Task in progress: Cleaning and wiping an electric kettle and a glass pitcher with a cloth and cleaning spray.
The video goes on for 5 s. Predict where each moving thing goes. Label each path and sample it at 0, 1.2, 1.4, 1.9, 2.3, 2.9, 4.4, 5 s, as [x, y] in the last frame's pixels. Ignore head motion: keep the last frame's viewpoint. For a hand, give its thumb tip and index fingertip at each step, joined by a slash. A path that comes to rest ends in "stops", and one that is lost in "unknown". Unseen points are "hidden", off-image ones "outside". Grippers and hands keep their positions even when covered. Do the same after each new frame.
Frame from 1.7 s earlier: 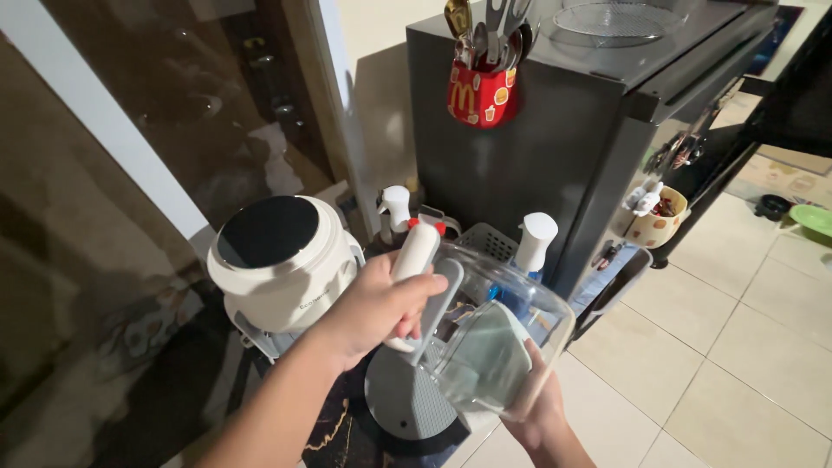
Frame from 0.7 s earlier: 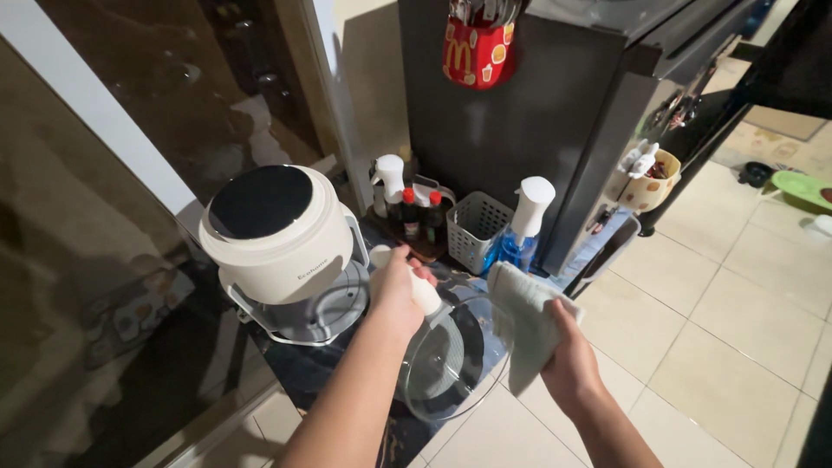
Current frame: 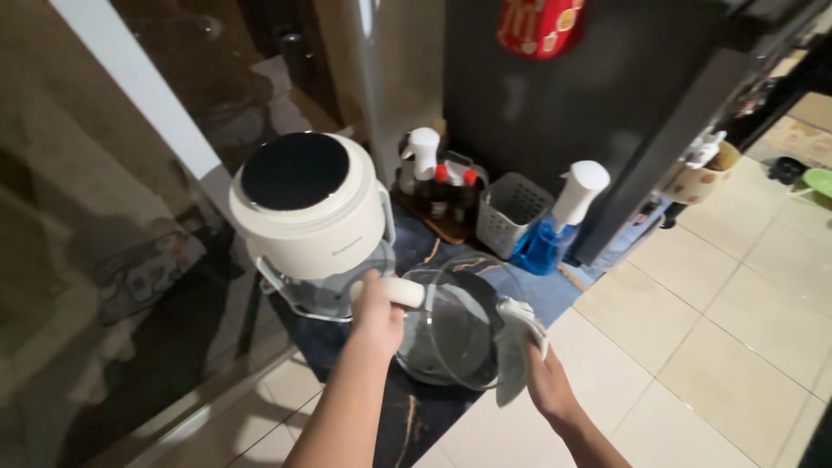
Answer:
clear glass pitcher with white handle: [464, 322] [449, 320] [452, 315] [446, 323] [444, 318] [435, 321] [424, 324] [441, 310]
pale cleaning cloth: [517, 346] [529, 312] [558, 333] [514, 315] [478, 273] [434, 275] [515, 368] [517, 333]
left hand: [368, 273]/[379, 273] [386, 312]/[388, 327] [384, 317]/[386, 333] [409, 298]/[388, 273] [416, 306]/[392, 273] [388, 300]/[367, 267] [395, 353]/[409, 306] [409, 337]/[386, 274]
right hand: [530, 340]/[523, 330] [548, 307]/[538, 307] [589, 308]/[577, 310] [511, 329]/[510, 319] [478, 294]/[493, 265] [425, 308]/[407, 262] [521, 364]/[510, 373] [531, 296]/[526, 303]

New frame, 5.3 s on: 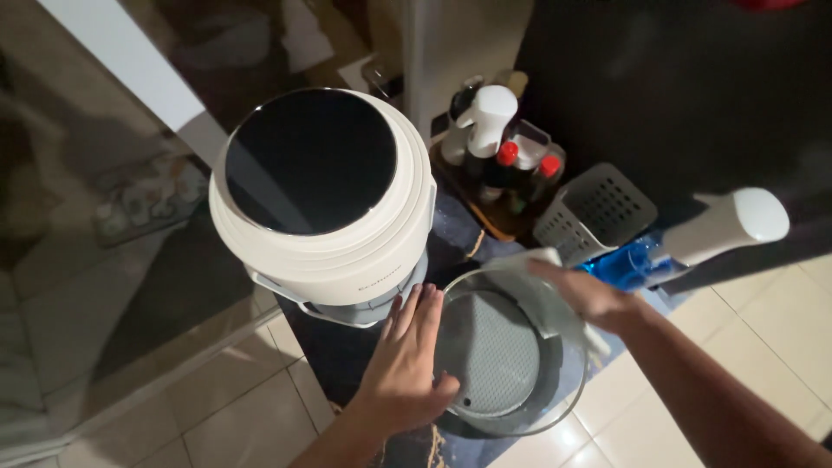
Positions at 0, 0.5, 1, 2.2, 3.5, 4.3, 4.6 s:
pale cleaning cloth: [543, 294] [467, 276] [569, 317] [507, 338] [505, 351] [520, 378] [496, 387]
left hand: [449, 375]/[433, 292] [437, 355]/[426, 287] [439, 356]/[440, 293] [428, 340]/[431, 349] [427, 338]/[430, 351] [426, 333]/[427, 348] [426, 337]/[431, 342]
right hand: [540, 256]/[522, 266] [439, 276]/[447, 278] [596, 320]/[586, 309] [458, 385]/[449, 341] [479, 409]/[459, 393] [513, 403]/[515, 399] [459, 354]/[464, 371]

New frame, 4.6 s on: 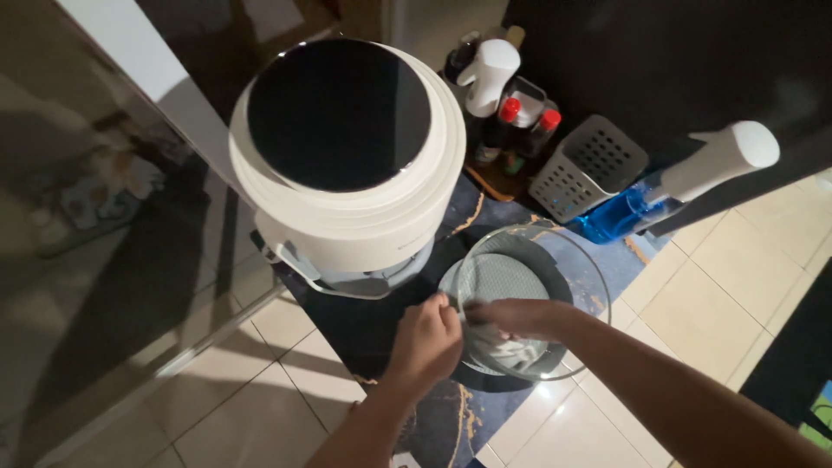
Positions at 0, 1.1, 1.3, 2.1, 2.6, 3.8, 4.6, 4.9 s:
pale cleaning cloth: [507, 344] [499, 299] [495, 295] [508, 244] [739, 169] [558, 245] [570, 246] [609, 339]
left hand: [446, 303]/[448, 309] [449, 306]/[456, 316] [450, 308]/[450, 324] [481, 306]/[478, 240] [499, 300]/[474, 235] [490, 298]/[472, 235] [484, 296]/[465, 233] [486, 295]/[465, 233]
right hand: [469, 318]/[473, 335] [492, 265]/[464, 278] [498, 259]/[471, 263] [471, 287]/[486, 225] [685, 227]/[681, 210] [527, 271]/[531, 222] [555, 274]/[563, 231] [577, 374]/[600, 324]

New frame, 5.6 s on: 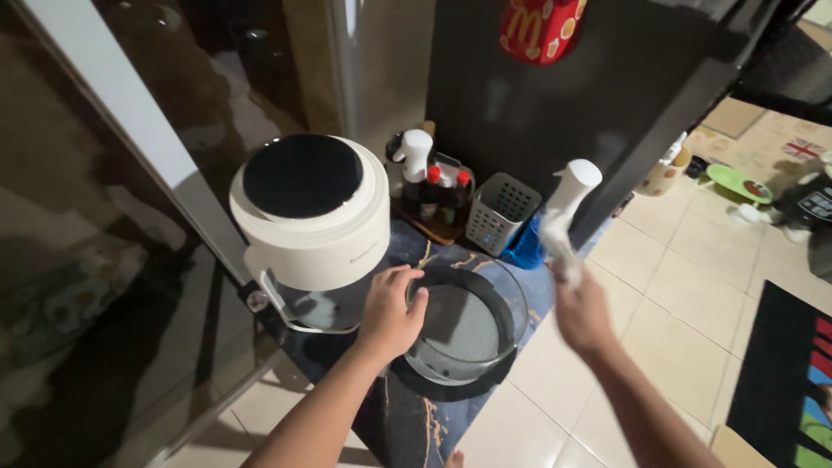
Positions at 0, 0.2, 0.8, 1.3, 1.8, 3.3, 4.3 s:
clear glass pitcher with white handle: [465, 316] [466, 324] [522, 324] hidden hidden hidden hidden
pale cleaning cloth: [560, 247] [504, 285] [561, 307] hidden hidden hidden hidden
left hand: [422, 290]/[418, 271] [422, 300]/[418, 285] [683, 269]/[680, 264] outside outside outside outside
right hand: [557, 277]/[559, 268] [476, 354]/[490, 311] outside outside outside outside outside

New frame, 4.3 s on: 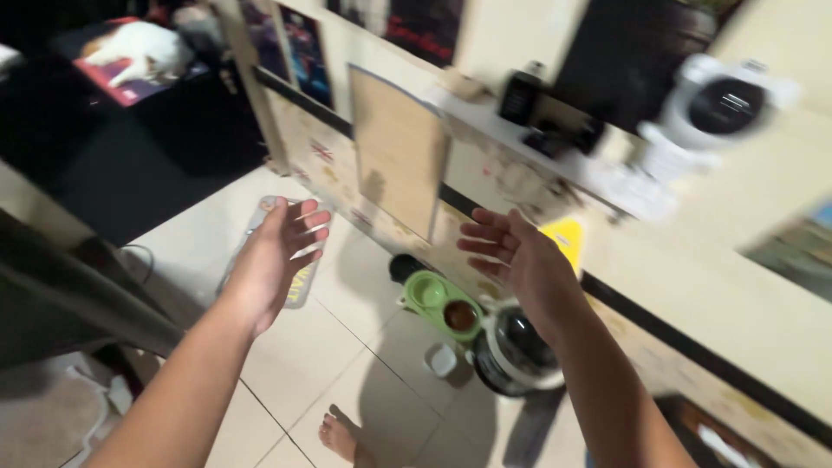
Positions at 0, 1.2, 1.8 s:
left hand: [280, 202]/[317, 205] [77, 48]/[115, 62] [52, 12]/[90, 30]
right hand: [519, 209]/[474, 216] outside/[225, 27] outside/[150, 23]

